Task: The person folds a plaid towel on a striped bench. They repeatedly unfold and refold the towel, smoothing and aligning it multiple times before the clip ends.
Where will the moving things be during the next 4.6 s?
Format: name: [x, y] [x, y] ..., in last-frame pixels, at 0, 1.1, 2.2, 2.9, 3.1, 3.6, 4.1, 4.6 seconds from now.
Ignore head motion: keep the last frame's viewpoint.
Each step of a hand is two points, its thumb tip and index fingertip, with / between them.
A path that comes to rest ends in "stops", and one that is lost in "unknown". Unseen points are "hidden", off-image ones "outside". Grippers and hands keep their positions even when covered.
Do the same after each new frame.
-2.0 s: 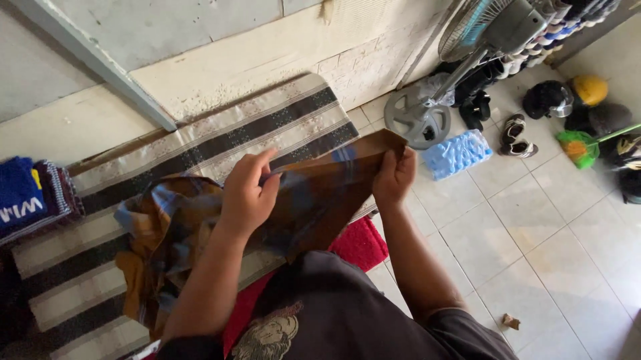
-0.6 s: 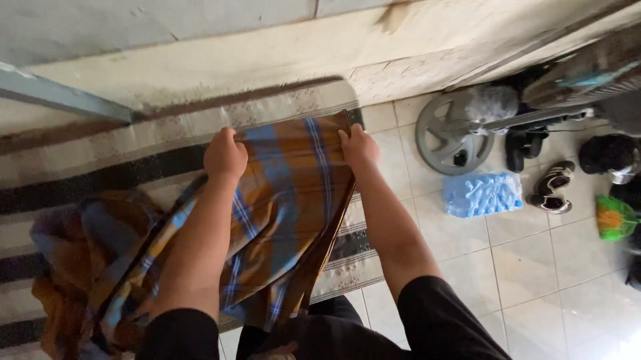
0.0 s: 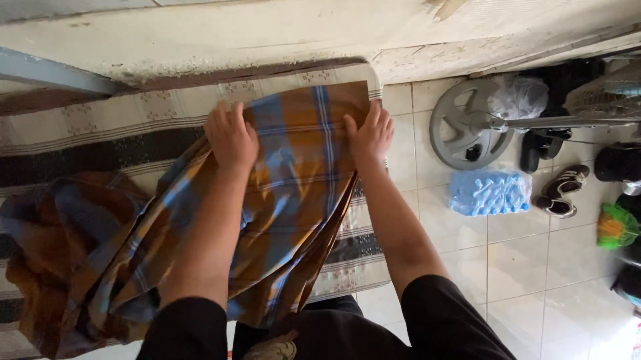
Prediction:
brown and blue plaid towel: [185, 215] [178, 264] [227, 274] [226, 279] [231, 290] [226, 296] [218, 342] outside
left hand: [245, 122]/[238, 105] [309, 299]/[295, 302] [348, 313]/[352, 307] [328, 313]/[328, 311] [341, 341]/[338, 343] [355, 338]/[353, 325] outside/[318, 359] outside
right hand: [345, 115]/[375, 101] [314, 286]/[325, 267] [374, 286]/[376, 278] [391, 277]/[384, 276] [402, 274]/[395, 272] [377, 305]/[383, 294] [319, 357]/[319, 344] outside

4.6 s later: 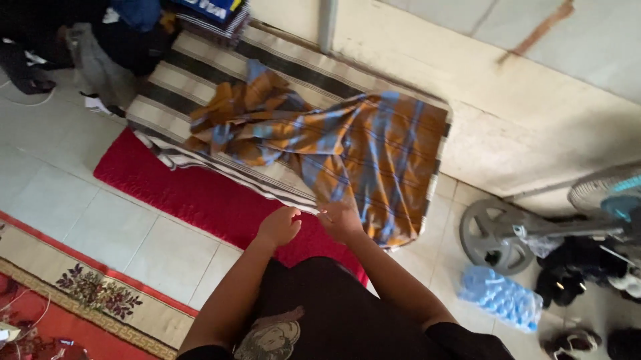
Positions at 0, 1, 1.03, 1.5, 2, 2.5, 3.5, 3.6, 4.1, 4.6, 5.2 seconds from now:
brown and blue plaid towel: [325, 140] [308, 122] [308, 121] [309, 110] [280, 78] [280, 79] [266, 54] [269, 58] [239, 31] [253, 54] [255, 59]
left hand: [300, 223]/[299, 214] [222, 147]/[222, 142] [222, 144]/[222, 139] [227, 123]/[229, 128] [219, 81]/[224, 81] [198, 69]/[205, 71] [211, 60]/[223, 58] [206, 65]/[211, 65] [177, 35]/[200, 22] [199, 62]/[212, 71] [194, 30]/[216, 50]
right hand: [318, 213]/[320, 207] [240, 150]/[246, 143] [239, 147]/[244, 141] [236, 127]/[241, 124] [230, 98]/[235, 81] [248, 82]/[252, 71] [207, 40]/[217, 34] [230, 38]/[234, 28] [178, 32]/[195, 21] [214, 5]/outside [202, 17]/[213, 2]

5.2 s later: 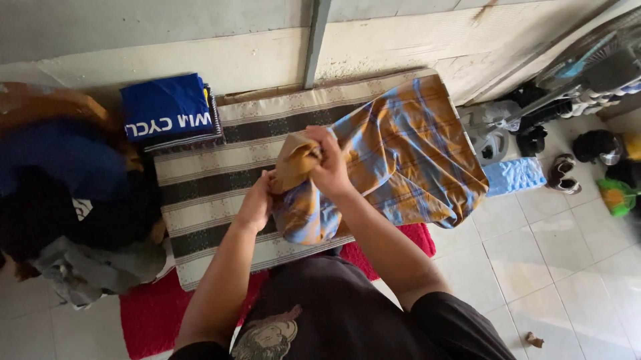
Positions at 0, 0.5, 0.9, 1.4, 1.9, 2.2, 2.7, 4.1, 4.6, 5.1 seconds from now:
brown and blue plaid towel: [379, 160] [363, 165] [351, 167] [347, 157] [333, 135] [332, 131] [339, 154] [352, 162] [355, 186] [345, 190]
left hand: [268, 168]/[287, 168] [243, 180]/[249, 166] [213, 171]/[221, 175] [232, 154]/[235, 162] [205, 102]/[200, 103] [228, 124]/[206, 117] [276, 210]/[263, 196] [257, 233]/[260, 234] [234, 265]/[238, 261] [251, 269]/[252, 265]
right hand: [300, 156]/[306, 136] [271, 202]/[274, 174] [294, 179]/[291, 171] [299, 129]/[294, 121] [259, 88]/[257, 82] [259, 128]/[257, 107] [273, 195]/[275, 187] [285, 253]/[280, 233] [266, 273]/[275, 271] [258, 286]/[248, 269]

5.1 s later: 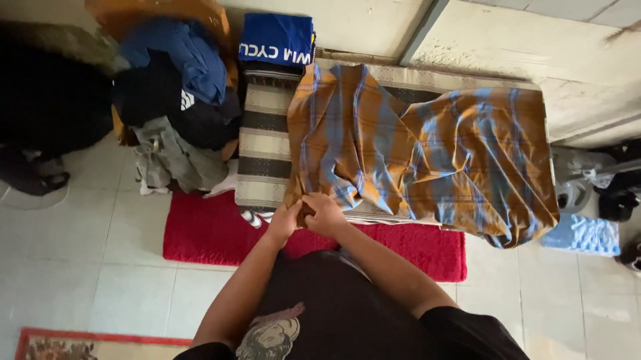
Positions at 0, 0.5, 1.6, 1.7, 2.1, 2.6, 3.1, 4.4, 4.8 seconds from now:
brown and blue plaid towel: [416, 155] [408, 151] [395, 156] [397, 157] [403, 153] [404, 153] [401, 151] [399, 157] [406, 156]
left hand: [305, 197]/[304, 198] [278, 196]/[276, 201] [281, 197]/[285, 205] [284, 199]/[288, 208] [285, 193]/[293, 202] [287, 198]/[299, 193] [277, 186]/[293, 192] [298, 230]/[289, 187] [336, 234]/[330, 235]
right hand: [304, 216]/[300, 198] [302, 220]/[298, 208] [286, 236]/[293, 217] [291, 238]/[301, 217] [349, 204]/[353, 207] [324, 208]/[322, 208] [333, 212]/[334, 211] [343, 222]/[345, 218] [358, 220]/[371, 217]

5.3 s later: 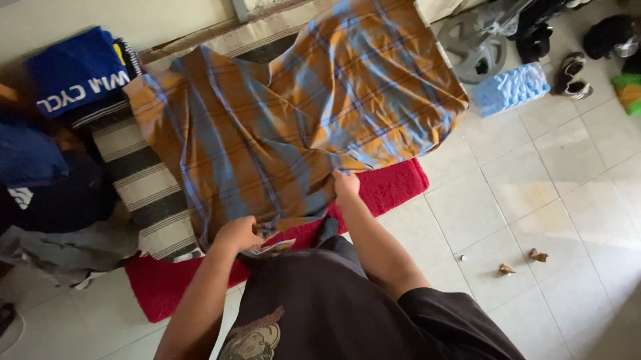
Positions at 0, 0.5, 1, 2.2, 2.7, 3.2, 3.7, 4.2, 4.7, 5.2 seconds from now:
brown and blue plaid towel: [295, 125] [302, 120] [305, 123] [298, 127] [311, 135] [319, 137] [324, 131] [326, 112] [323, 101] [300, 85]
left hand: [271, 243]/[262, 227] [313, 207]/[310, 196] [305, 201]/[308, 198] [331, 231]/[341, 227] [372, 231]/[365, 212] [383, 203]/[380, 198] [391, 207]/[386, 193] [334, 144]/[328, 137] [313, 102]/[309, 99] [300, 80]/[296, 80]
right hand: [329, 170]/[334, 174] [333, 165]/[328, 176] [355, 161]/[337, 167] [384, 172]/[379, 174] [399, 171]/[401, 167] [395, 190]/[392, 171] [425, 170]/[428, 165] [477, 114]/[470, 107] [481, 38]/[477, 35] outside

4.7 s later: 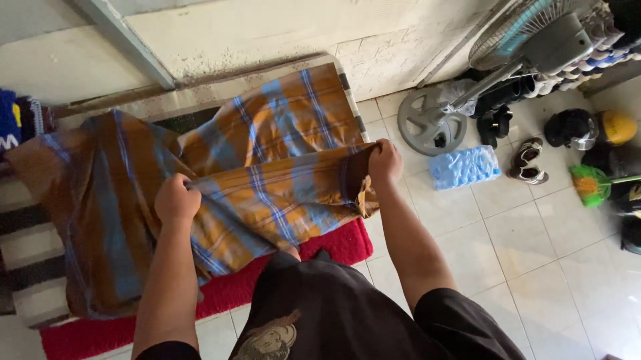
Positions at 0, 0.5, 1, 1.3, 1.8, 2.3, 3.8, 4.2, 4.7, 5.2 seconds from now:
brown and blue plaid towel: [195, 195] [190, 172] [205, 166] [216, 161] [222, 152] [227, 145] [232, 176] [227, 182] [223, 195] [223, 195]
left hand: [190, 191]/[191, 185] [203, 155]/[204, 152] [270, 124]/[262, 113] [280, 107]/[278, 111] [275, 82]/[272, 90] [312, 106]/[310, 106] [346, 208]/[345, 209] [346, 207]/[345, 207] [348, 230]/[343, 229] [311, 237]/[305, 230]
right hand: [377, 148]/[377, 143] [348, 85]/[355, 77] [334, 85]/[338, 76] [331, 92]/[341, 89] [332, 72]/[336, 79] [330, 103]/[336, 92] [381, 189]/[382, 189] [385, 187]/[384, 187] [362, 220]/[357, 215] [323, 213]/[325, 209]

